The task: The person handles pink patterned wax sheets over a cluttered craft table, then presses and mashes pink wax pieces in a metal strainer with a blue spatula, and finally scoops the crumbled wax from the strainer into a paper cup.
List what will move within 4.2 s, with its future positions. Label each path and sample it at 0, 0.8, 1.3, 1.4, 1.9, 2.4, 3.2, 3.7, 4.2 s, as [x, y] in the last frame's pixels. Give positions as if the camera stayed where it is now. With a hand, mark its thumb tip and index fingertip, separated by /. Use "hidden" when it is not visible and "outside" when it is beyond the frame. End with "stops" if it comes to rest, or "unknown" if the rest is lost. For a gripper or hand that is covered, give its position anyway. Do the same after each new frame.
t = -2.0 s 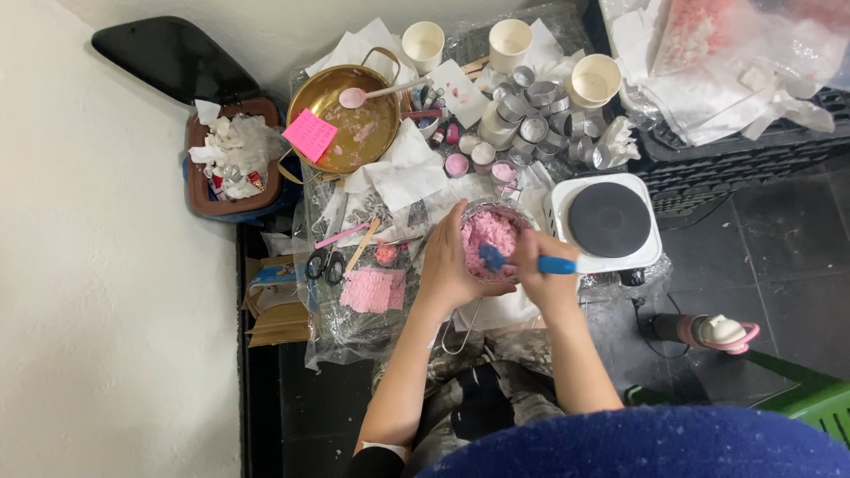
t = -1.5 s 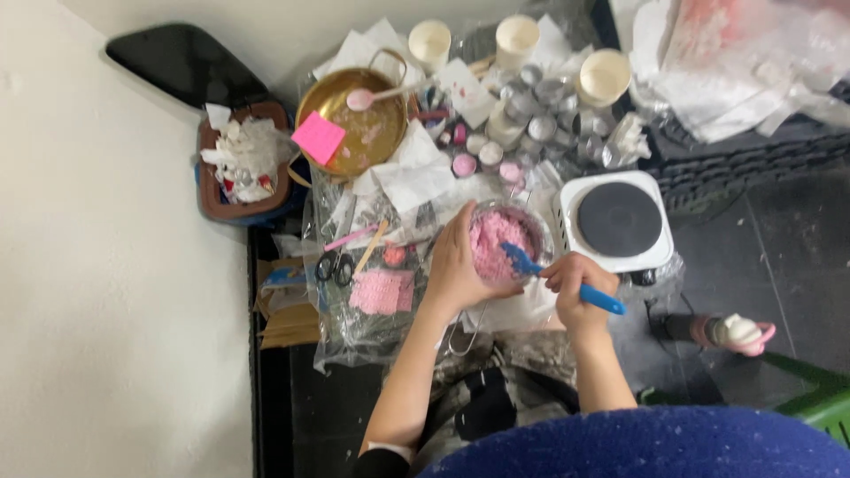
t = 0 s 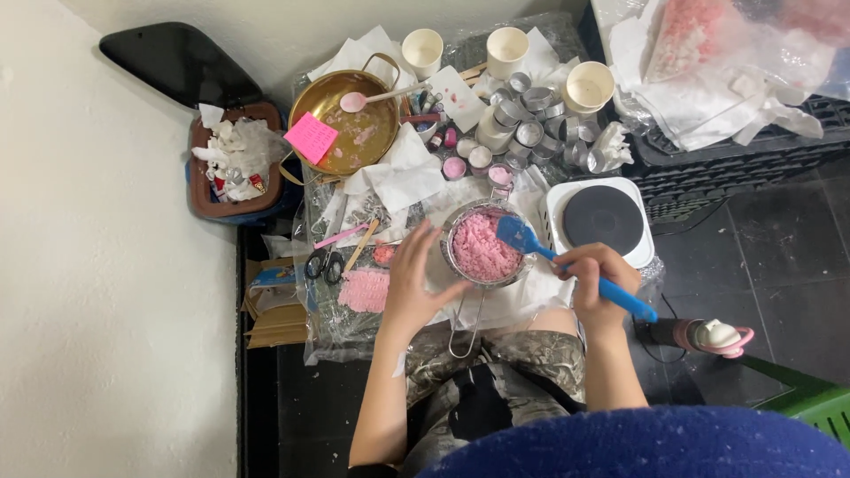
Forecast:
blue spatula: [574, 268] [533, 266] [414, 255] [416, 253] [409, 246] [409, 240] [419, 228] stops
white paper cup: [588, 86] [588, 86] [588, 86] [588, 86] [588, 86] [588, 86] [588, 86] [622, 84] [536, 192]
left hand: [474, 292]/[437, 227] [384, 279]/[384, 273] [415, 312]/[410, 311] [419, 311]/[413, 308] [421, 297]/[408, 299] [425, 287]/[409, 277] [545, 207]/[545, 188] [582, 174]/[583, 149] [536, 241]/[513, 157]
right hand: [583, 251]/[568, 263] [530, 271]/[532, 269] [415, 298]/[388, 276] [419, 294]/[389, 271] [473, 260]/[453, 239] [515, 263]/[489, 221] [593, 152]/[598, 127] [619, 119]/[623, 109] [548, 239]/[551, 213]

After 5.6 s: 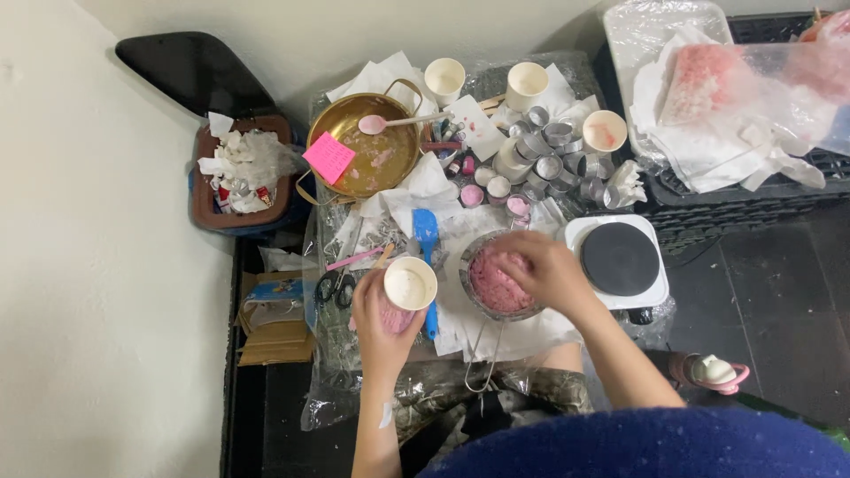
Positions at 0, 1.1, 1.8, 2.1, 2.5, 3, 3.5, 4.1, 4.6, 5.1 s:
white paper cup: [409, 284] [438, 272] [444, 278] [442, 277] [440, 278] [481, 281] [479, 280] [464, 277] [461, 276] [484, 276]
long-handled pale spoon: [402, 121] [597, 268] [560, 289] [547, 289] [549, 290] [593, 301] [583, 298] [535, 286] [565, 286] [559, 295]
left hand: [424, 306]/[385, 270] [449, 298]/[413, 257] [454, 304]/[421, 262] [452, 303]/[421, 262] [449, 307]/[415, 267] [487, 308]/[455, 263] [486, 310]/[454, 263] [472, 301]/[439, 264] [470, 304]/[437, 264] [489, 306]/[458, 256]
right hand: [497, 264]/[495, 252] [660, 278]/[656, 271] [598, 304]/[588, 312] [586, 291]/[569, 302] [604, 299]/[584, 303] [672, 337]/[641, 327] [656, 353]/[632, 332] [566, 301]/[553, 312] [632, 315]/[606, 312] [635, 352]/[607, 340]

